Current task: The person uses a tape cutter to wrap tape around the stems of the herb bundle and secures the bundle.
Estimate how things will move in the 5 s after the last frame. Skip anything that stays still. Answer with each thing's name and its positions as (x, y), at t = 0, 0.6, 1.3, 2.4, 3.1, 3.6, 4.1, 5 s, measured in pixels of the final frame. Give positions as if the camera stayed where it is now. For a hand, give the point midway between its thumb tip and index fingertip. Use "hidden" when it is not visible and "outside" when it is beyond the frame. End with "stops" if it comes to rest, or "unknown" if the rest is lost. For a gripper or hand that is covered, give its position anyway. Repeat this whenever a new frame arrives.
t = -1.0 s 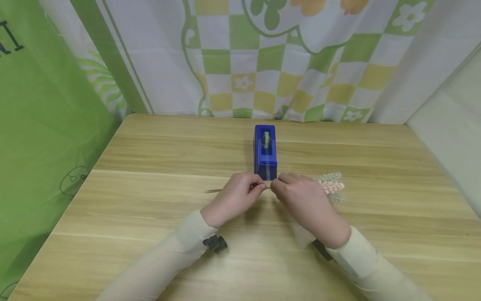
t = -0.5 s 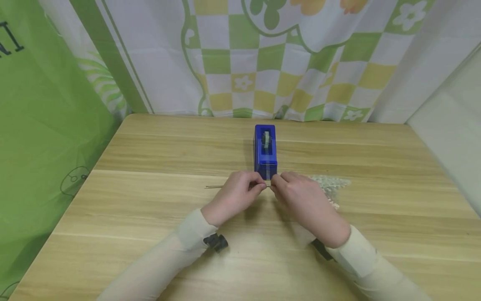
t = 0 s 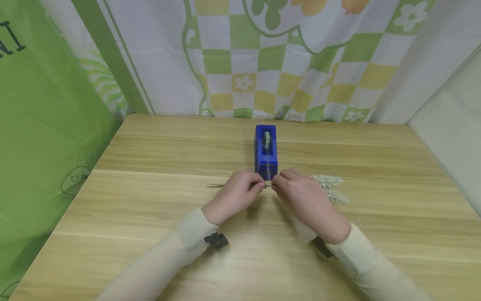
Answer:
pink and green herb bundle: (326, 186) (326, 183) (326, 183) (325, 181) (323, 175) stops
right hand: (278, 188) (281, 188) (278, 185) (279, 184) (278, 180) (279, 180) (281, 179) (274, 175)

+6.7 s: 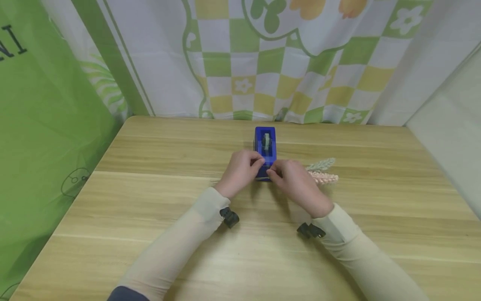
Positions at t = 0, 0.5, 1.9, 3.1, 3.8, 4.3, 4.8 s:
pink and green herb bundle: (319, 174) (318, 172) (319, 167) (318, 166) (317, 170) (325, 176) (328, 180)
left hand: (268, 162) (268, 161) (268, 161) (268, 161) (268, 162) (267, 174) (271, 183)

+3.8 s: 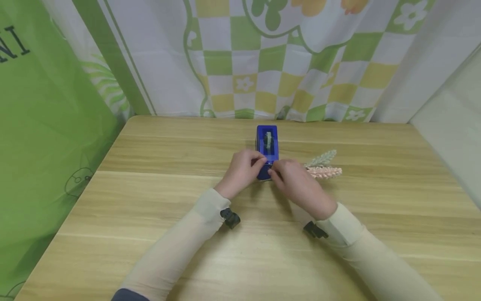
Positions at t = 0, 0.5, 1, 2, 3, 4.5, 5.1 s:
pink and green herb bundle: (319, 169) (327, 175) (330, 178) (330, 179) (333, 182) stops
left hand: (270, 160) (269, 173) (273, 182) stops

